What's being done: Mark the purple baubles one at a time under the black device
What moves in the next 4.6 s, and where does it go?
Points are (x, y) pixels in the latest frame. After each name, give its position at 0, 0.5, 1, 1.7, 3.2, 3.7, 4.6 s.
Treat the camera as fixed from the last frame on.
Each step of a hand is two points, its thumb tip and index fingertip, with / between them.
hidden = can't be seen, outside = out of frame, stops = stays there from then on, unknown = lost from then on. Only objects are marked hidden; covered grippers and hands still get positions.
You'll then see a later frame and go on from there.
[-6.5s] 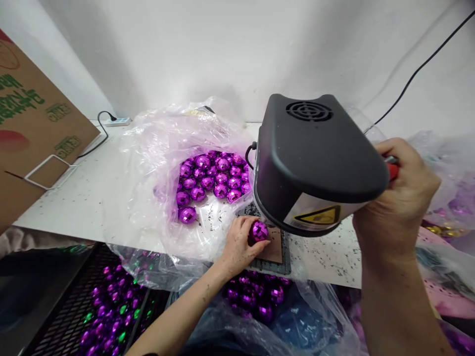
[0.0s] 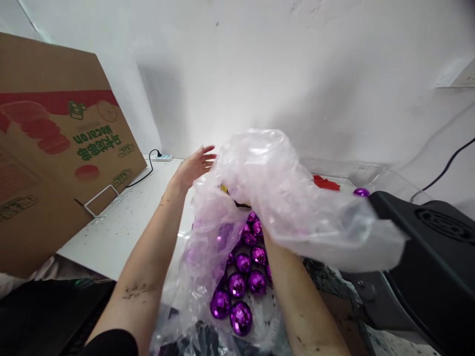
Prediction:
purple faceted bauble: (240, 317) (240, 317) (240, 317) (240, 317) outside (302, 317) (315, 305)

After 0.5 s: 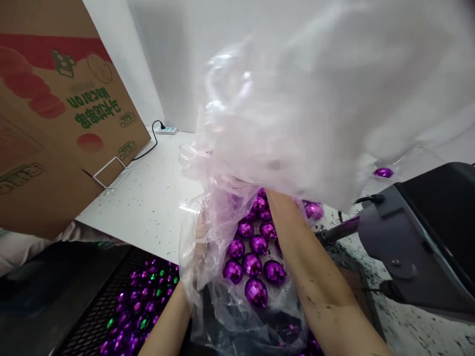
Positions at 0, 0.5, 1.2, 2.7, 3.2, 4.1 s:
translucent plastic bag: hidden (230, 216) (240, 219) stops
purple faceted bauble: (256, 292) (256, 292) (256, 292) (341, 341) (311, 285) (324, 275)

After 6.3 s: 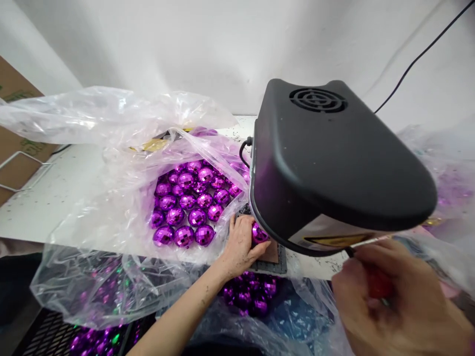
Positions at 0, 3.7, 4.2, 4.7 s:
purple faceted bauble: (204, 234) (204, 234) (207, 236) (210, 248)
left hand: (269, 243)/(265, 225) (211, 264)/(219, 259) (204, 243)/(208, 224) (203, 241)/(217, 230)

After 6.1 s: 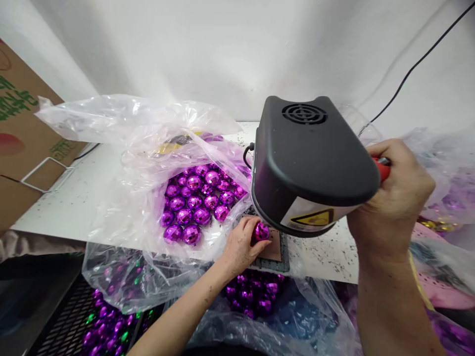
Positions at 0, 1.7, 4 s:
red-handled press lever: (381, 169) (355, 278) hidden
purple faceted bauble: (191, 234) (191, 234) (237, 239)
left hand: (267, 239)/(265, 224) (270, 241)/(270, 223) (227, 230)/(237, 233)
right hand: (350, 150)/(350, 166) (325, 252)/(325, 257) (347, 155)/(349, 161)

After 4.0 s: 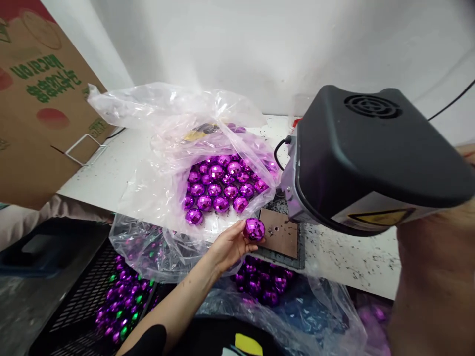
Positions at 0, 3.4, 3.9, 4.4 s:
purple faceted bauble: (240, 205) (240, 205) (242, 201) (258, 226)
left hand: (248, 220)/(256, 224) (265, 259)/(265, 231) (249, 204)/(245, 195) (253, 218)/(260, 212)

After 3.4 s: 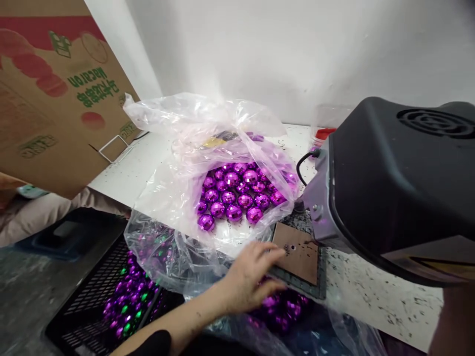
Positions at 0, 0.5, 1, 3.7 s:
purple faceted bauble: (255, 215) (258, 212) (275, 242) (300, 245)
left hand: (280, 280)/(282, 248) (265, 216)/(261, 205) (270, 232)/(277, 227) (312, 259)/(308, 242)

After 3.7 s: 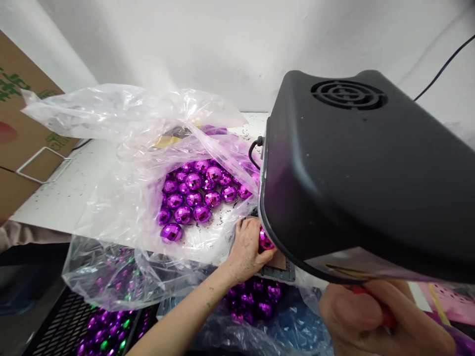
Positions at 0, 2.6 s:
left hand: (278, 248)/(274, 231) (178, 235)/(173, 220)

